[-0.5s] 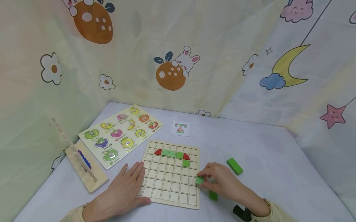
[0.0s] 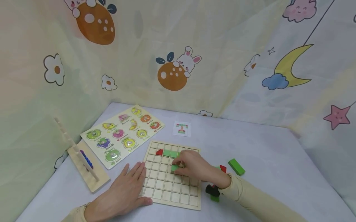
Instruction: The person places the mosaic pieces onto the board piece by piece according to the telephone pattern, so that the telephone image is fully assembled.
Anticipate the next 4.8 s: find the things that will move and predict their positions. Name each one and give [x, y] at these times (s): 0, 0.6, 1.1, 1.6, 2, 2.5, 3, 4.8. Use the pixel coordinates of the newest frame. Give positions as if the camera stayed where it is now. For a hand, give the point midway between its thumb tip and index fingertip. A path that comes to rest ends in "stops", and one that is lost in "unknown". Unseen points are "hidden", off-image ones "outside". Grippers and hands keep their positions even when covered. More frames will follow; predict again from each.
light green square tile: [175, 168] [159, 156] stops
right hand: [174, 170] [158, 158] [156, 162] [156, 162] [156, 161] [159, 162] [187, 171] [206, 181]

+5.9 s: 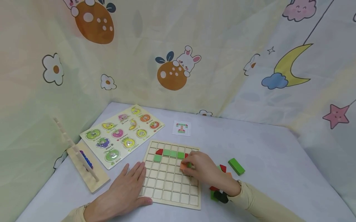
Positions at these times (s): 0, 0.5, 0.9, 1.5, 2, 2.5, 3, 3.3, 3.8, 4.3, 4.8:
orange square tile: [183, 167] [174, 161] stops
orange square tile: [229, 175] [229, 175] [229, 175] [229, 175] [229, 175] [229, 175] [229, 175] [229, 176] [229, 177] [231, 179] [201, 177]
right hand: [182, 169] [173, 163] [171, 164] [171, 164] [182, 170] [213, 174] [232, 180] [231, 181] [231, 182] [232, 184] [202, 181]

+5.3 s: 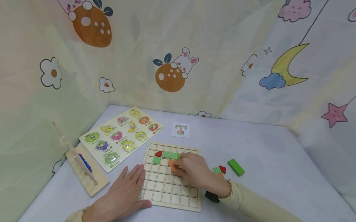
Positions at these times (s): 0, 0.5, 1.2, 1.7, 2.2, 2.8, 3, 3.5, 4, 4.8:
right hand: [175, 172] [172, 173] [171, 174] [178, 176] [200, 174] [220, 178] [221, 181] stops

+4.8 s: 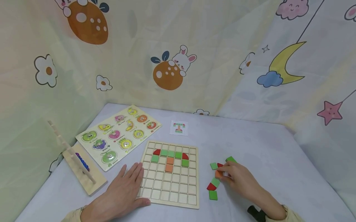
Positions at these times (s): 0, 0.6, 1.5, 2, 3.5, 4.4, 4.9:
orange square tile: [219, 175] [184, 171] [167, 176] stops
right hand: [219, 178] [185, 174] [169, 180] [167, 179] [215, 169] [222, 169] [222, 172]

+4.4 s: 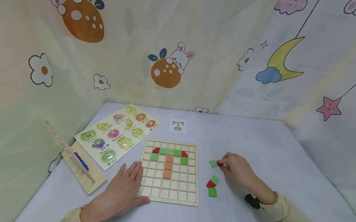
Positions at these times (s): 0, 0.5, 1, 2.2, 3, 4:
red quarter-circle tile: [220, 164] [221, 167] [220, 167] [174, 170] [158, 174] [158, 174]
right hand: [222, 167] [222, 169] [223, 169] [175, 173] [158, 176] [158, 176]

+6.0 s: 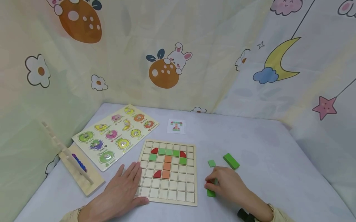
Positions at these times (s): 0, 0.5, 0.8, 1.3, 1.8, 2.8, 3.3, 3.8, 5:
red quarter-circle tile: [210, 183] [210, 184] [210, 184] [208, 182] [207, 182] [179, 172] [174, 175] stops
right hand: [207, 186] [208, 187] [207, 187] [207, 187] [207, 186] [179, 175] [173, 178] [173, 179] [185, 172]

